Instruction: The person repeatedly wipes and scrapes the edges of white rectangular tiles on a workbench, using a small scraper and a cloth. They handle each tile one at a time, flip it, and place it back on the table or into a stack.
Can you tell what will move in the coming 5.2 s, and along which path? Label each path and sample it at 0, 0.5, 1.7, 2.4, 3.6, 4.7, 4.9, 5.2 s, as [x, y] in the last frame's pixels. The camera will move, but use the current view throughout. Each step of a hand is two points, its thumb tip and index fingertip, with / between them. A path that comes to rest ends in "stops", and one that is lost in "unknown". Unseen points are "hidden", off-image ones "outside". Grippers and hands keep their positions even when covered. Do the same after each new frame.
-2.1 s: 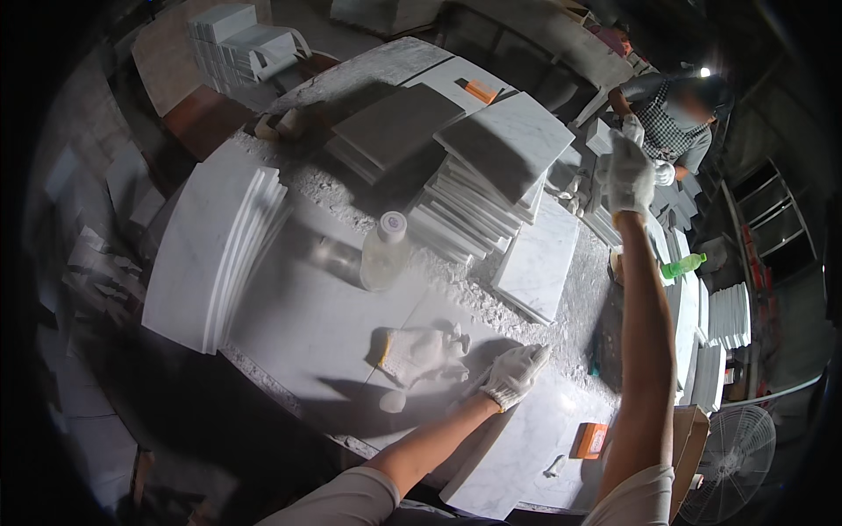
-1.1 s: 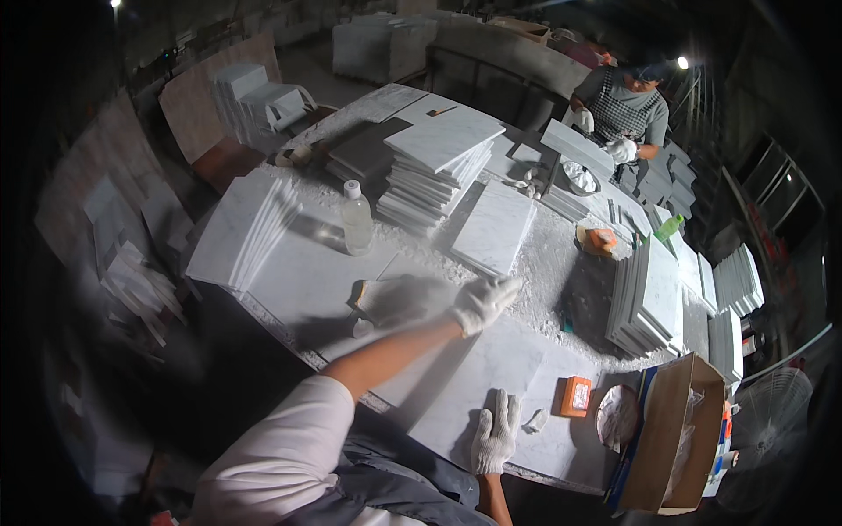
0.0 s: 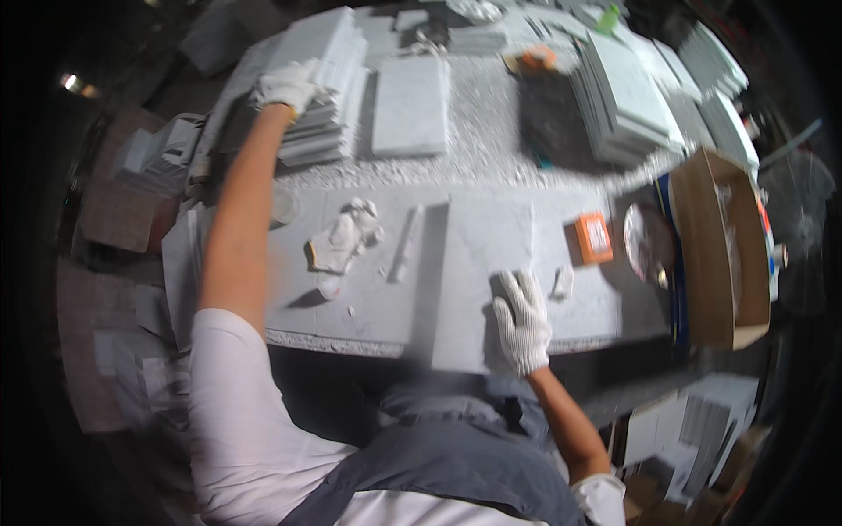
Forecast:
left hand: [324, 90]/[314, 65] [497, 307]/[511, 269] [436, 341]/[429, 320] [483, 356]/[510, 317] [487, 283]/[479, 242] [416, 347]/[414, 331] [417, 346]/[415, 329] [424, 342]/[418, 324]
right hand: [500, 302]/[508, 276] [531, 299]/[543, 276] [536, 364]/[526, 361] [534, 366]/[519, 366] [541, 361]/[529, 353] [536, 366]/[529, 351] [532, 367]/[528, 351] [513, 373]/[521, 349]

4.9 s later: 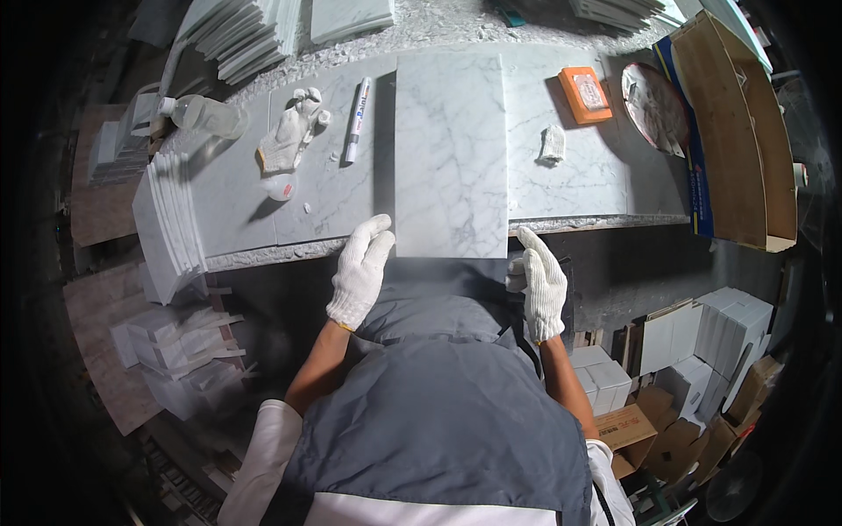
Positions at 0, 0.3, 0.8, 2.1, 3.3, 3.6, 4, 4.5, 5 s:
white rectangular marble tile: [451, 155] [450, 155] [451, 155] [449, 151] [452, 169] [464, 163] [469, 161] [456, 170] [448, 169]
left hand: [385, 237]/[384, 219] [392, 231]/[386, 213] [458, 261]/[457, 219] [419, 200]/[384, 181] [422, 195]/[422, 190] [430, 188]/[420, 186] [436, 191]/[441, 189] [417, 198]/[421, 194] [412, 198]/[397, 193]
right hand: [526, 252]/[521, 234] [503, 260]/[512, 231] [500, 264]/[510, 233] [492, 252]/[501, 223] [510, 257]/[496, 252] [516, 254]/[517, 235] [524, 250]/[519, 239] [502, 261]/[498, 250] [539, 247]/[540, 226]

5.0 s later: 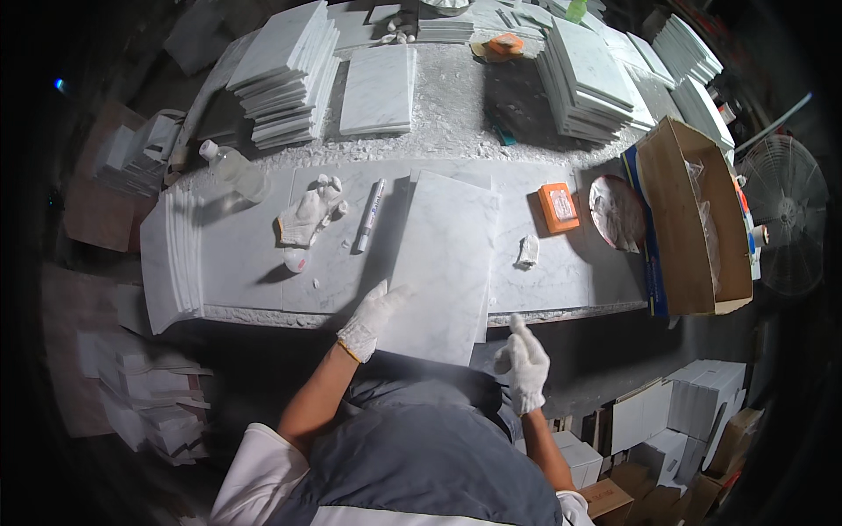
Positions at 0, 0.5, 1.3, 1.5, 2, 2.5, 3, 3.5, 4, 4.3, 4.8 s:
white rectangular marble tile: [441, 267] [436, 268] [448, 242] [474, 173] [554, 63] [577, 59] [596, 65] stops
left hand: [409, 288]/[392, 283] [403, 286]/[384, 282] [414, 260]/[412, 251] [438, 182]/[437, 170] [533, 46]/[535, 48] [562, 44]/[565, 49] [556, 136]/[560, 120] [473, 217]/[475, 184] [462, 344]/[483, 308] [470, 242]/[465, 196] [446, 372]/[449, 366]
right hand: [513, 335]/[514, 318] [504, 330]/[510, 313] [548, 253]/[554, 237] [546, 248]/[551, 233] [539, 253]/[544, 236] [539, 255]/[543, 237] [538, 248]/[546, 234] [549, 246]/[551, 232] [552, 245]/[554, 233] [552, 245]/[555, 231] [524, 301]/[538, 285]

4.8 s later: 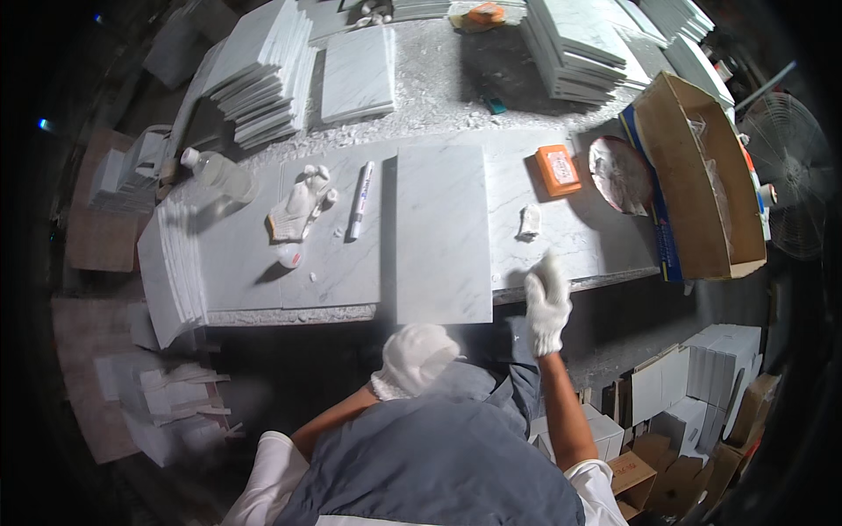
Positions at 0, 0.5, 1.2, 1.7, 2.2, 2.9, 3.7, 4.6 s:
small translucent glue bottle: [289, 255] [289, 255] [289, 255] [289, 255] [289, 255] [281, 255] [310, 250] [392, 257]
small metal scraper blade: hidden hidden hidden [625, 205] [627, 224] [624, 206] [611, 193] [493, 253]
left hand: [453, 356]/[455, 350] [476, 336]/[479, 318] [486, 355]/[487, 344] [484, 360]/[484, 347] [463, 339]/[464, 326] [293, 258]/[273, 259] [313, 256]/[297, 250] [408, 268]/[392, 247]
right hand: [529, 275]/[544, 257] [615, 254]/[629, 243] [647, 210]/[654, 198] [630, 225]/[635, 214] [625, 230]/[630, 224] [628, 222]/[632, 211] [618, 205]/[616, 198] [512, 265]/[510, 253]

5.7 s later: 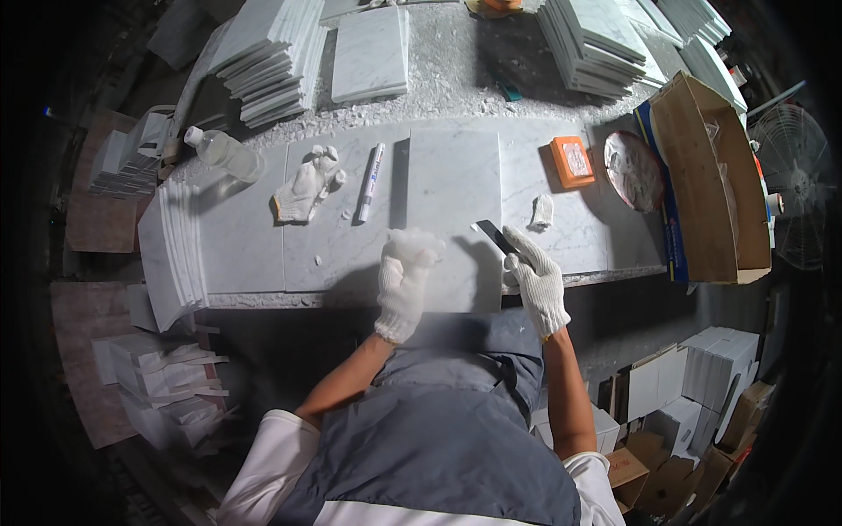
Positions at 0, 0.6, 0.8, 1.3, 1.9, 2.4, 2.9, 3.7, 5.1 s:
small translucent glue bottle: [413, 247] [413, 245] [413, 244] [415, 243] [414, 245] [414, 244] [407, 227] [434, 233] [437, 234]
small metal scraper blade: [495, 237] [512, 240] [518, 244] [485, 242] [477, 227] [477, 223] [512, 220] [520, 193] [519, 194]
left hand: [429, 249]/[415, 235] [427, 248]/[416, 234] [429, 249]/[416, 234] [427, 249]/[414, 234] [424, 250]/[412, 234] [425, 248]/[411, 231] [413, 239]/[403, 213] [413, 241]/[426, 217] [418, 236]/[431, 218]
right hand: [508, 259]/[509, 229] [522, 264]/[516, 251] [517, 262]/[516, 236] [497, 261]/[493, 241] [490, 250]/[485, 228] [491, 250]/[488, 227] [518, 250]/[514, 220] [522, 220]/[527, 193] [521, 221]/[527, 194]

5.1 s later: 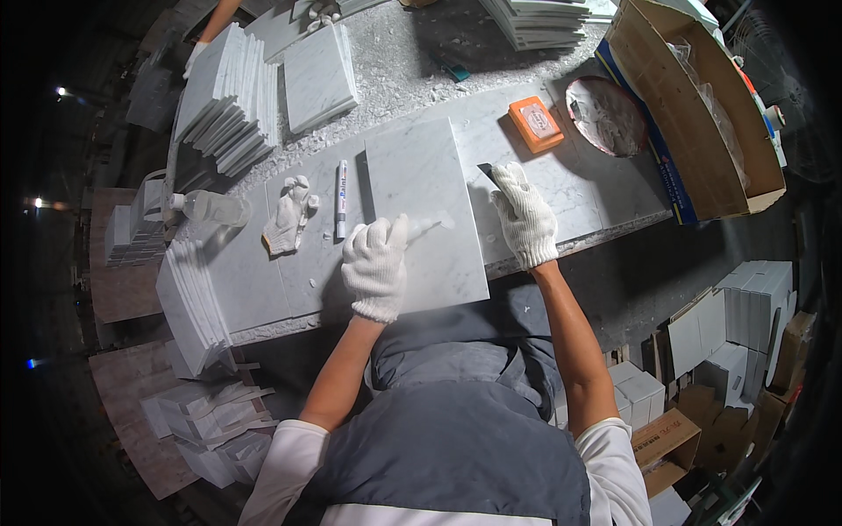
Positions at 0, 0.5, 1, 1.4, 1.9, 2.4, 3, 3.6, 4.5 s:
small translucent glue bottle: [407, 234] [407, 232] [406, 231] [315, 256] [284, 273] stops
small metal scraper blade: [487, 172] [486, 171] [489, 173] [494, 180] [506, 199] [522, 169] [551, 165] stops
left hand: [396, 239]/[402, 219] [394, 240]/[402, 219] [391, 244]/[398, 220] [332, 254]/[311, 246] [299, 267]/[284, 271] [308, 290]/[273, 292] [472, 240]/[446, 188] [460, 217]/[437, 172] [459, 266]/[454, 214]
right hand: [497, 200]/[494, 170] [496, 200]/[493, 170] [505, 197]/[493, 169] [506, 201]/[494, 169] [517, 218]/[516, 192] [527, 188]/[530, 164] [547, 186]/[539, 172] stops

